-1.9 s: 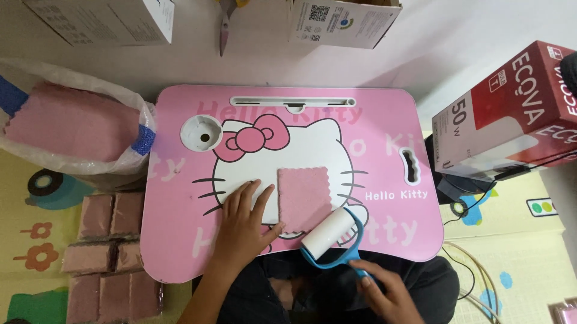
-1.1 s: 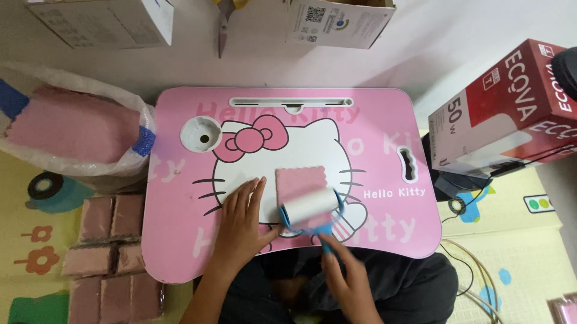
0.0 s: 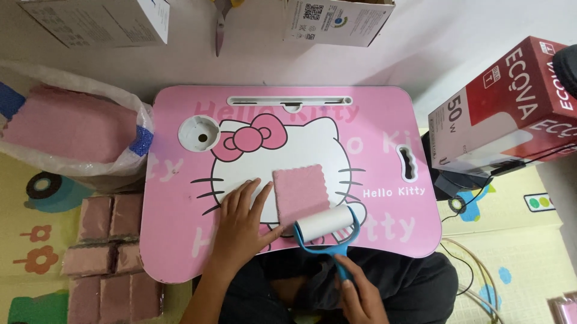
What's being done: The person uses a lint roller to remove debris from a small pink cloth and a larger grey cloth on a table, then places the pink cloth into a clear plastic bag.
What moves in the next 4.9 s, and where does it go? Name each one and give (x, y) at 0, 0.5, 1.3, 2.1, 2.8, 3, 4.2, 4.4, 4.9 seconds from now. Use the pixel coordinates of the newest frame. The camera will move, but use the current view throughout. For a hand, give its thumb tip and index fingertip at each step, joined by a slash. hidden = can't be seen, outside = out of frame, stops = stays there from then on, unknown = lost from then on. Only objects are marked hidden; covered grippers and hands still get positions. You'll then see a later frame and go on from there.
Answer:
blue-handled lint roller: (325, 226) (292, 168) (310, 189) (326, 229) (314, 223) (323, 230) (320, 212) (317, 175) (327, 225)
left hand: (285, 226)/(270, 184) (283, 227)/(259, 178) (286, 226)/(266, 180) (284, 226)/(268, 182) stops
right hand: (345, 278)/(334, 255) (307, 204)/(297, 185) (323, 232)/(314, 212) (366, 263)/(349, 254) (355, 254)/(338, 244) (359, 269)/(344, 255) (324, 264)/(320, 237) (320, 219)/(316, 195) (339, 278)/(331, 253)

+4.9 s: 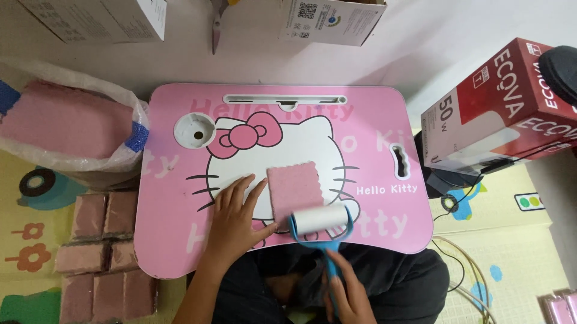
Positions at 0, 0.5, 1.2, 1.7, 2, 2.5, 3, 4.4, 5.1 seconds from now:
blue-handled lint roller: (321, 222) (395, 117) outside outside stops
small pink scalloped cloth: (295, 191) (295, 191) (295, 191) (295, 191) (295, 191) (299, 197) (301, 192) (304, 203) (292, 199)
left hand: (277, 224)/(264, 181) (280, 223)/(267, 179) (280, 219)/(264, 177) (278, 219)/(265, 178) (271, 204)/(263, 172) (273, 185)/(269, 173) (279, 175)/(282, 171) (276, 216)/(278, 218) (253, 199)/(269, 182)
right hand: (332, 274)/(325, 249) (410, 199)/(437, 170) outside (312, 57)/(286, 64) (300, 192)/(282, 180) (311, 183)/(308, 153) (316, 174)/(319, 158) (327, 213)/(320, 211) (303, 239)/(285, 232)

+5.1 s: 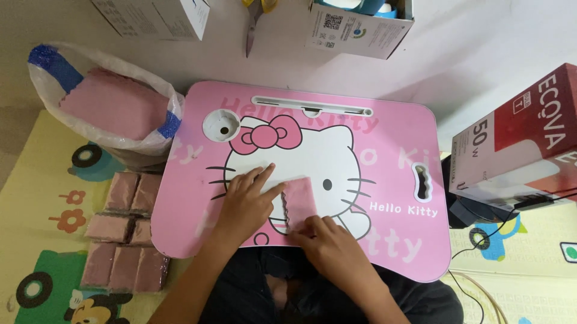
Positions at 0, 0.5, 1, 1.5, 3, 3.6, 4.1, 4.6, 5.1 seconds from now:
blue-handled lint roller: (359, 6) (359, 6) (359, 6) outside (310, 199) (318, 197) (318, 198) (303, 193) (300, 191)
small pink scalloped cloth: (300, 203) (283, 200) stops
right hand: (308, 245)/(291, 235) (320, 182)/(308, 171) outside outside (346, 232)/(337, 219) (361, 211)/(349, 203) (362, 214)/(348, 206) (346, 210)/(331, 201) (342, 210)/(327, 200)

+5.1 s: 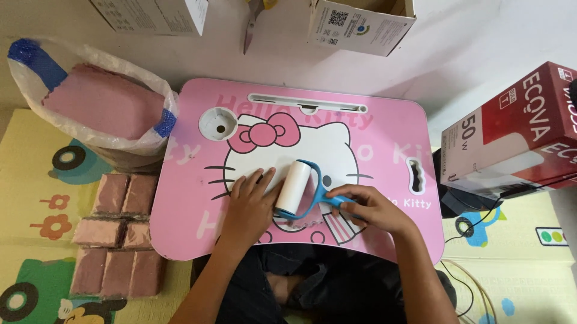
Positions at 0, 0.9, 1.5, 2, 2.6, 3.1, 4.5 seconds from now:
blue-handled lint roller: (297, 189) (312, 205) (313, 189) (321, 218) (324, 227) (298, 186) (343, 191)
right hand: (341, 206)/(326, 197) (345, 244)/(334, 231) (326, 231)/(319, 215) (336, 267)/(331, 247) (342, 280)/(338, 259) (344, 204)/(326, 195) (378, 228)/(366, 215)

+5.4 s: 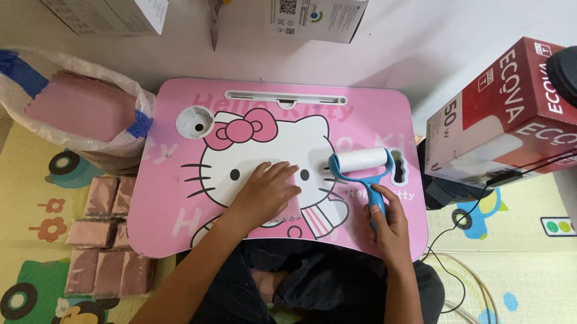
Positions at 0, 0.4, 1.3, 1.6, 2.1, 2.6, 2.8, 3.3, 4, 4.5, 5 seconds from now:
blue-handled lint roller: (362, 163) (360, 164) (350, 168) (342, 182) (283, 195) (291, 205) (300, 218) (284, 193) (274, 181) (291, 185) (277, 180)
small pink scalloped cloth: (288, 207) (294, 187) (247, 198) (202, 182) stops
left hand: (286, 198)/(295, 192) (290, 180)/(294, 174) (258, 206)/(273, 192) (251, 200)/(261, 182) (245, 195)/(258, 177) (245, 198)/(264, 179) (245, 197)/(264, 178) (245, 199)/(261, 176) (246, 196)/(261, 174) (247, 198)/(265, 182) (245, 197)/(260, 172)
right hand: (374, 205)/(372, 187) (374, 205)/(371, 188) (368, 208)/(368, 188) (365, 228)/(364, 209) (305, 238)/(299, 222) (311, 249)/(307, 233) (319, 264)/(315, 247) (302, 235)/(298, 218) (311, 204)/(302, 193) (334, 200)/(318, 192) (318, 195)/(304, 186)

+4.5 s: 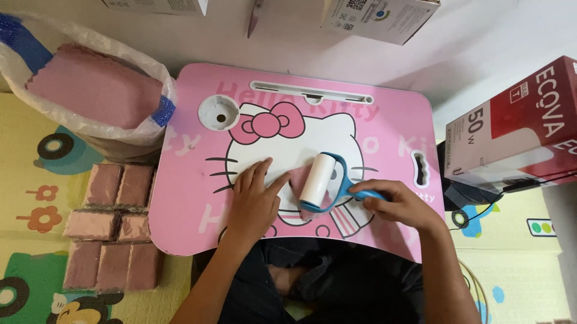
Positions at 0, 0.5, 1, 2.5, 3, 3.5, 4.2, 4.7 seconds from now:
blue-handled lint roller: (320, 182) (307, 176) (298, 171) (321, 203) (325, 212) (300, 177) (348, 201) outside
left hand: (271, 192)/(289, 177) (269, 191)/(286, 166) (267, 189)/(278, 158) (274, 194)/(289, 174) (272, 194)/(289, 173) (267, 192)/(284, 165) (275, 197)/(292, 174) (278, 196)/(293, 172)
right hand: (364, 199)/(348, 190) (350, 193)/(334, 183) (335, 195)/(320, 180) (336, 249)/(330, 231) (343, 261)/(338, 242) (339, 203)/(328, 190) (387, 238)/(376, 225) (477, 91)/(513, 47)

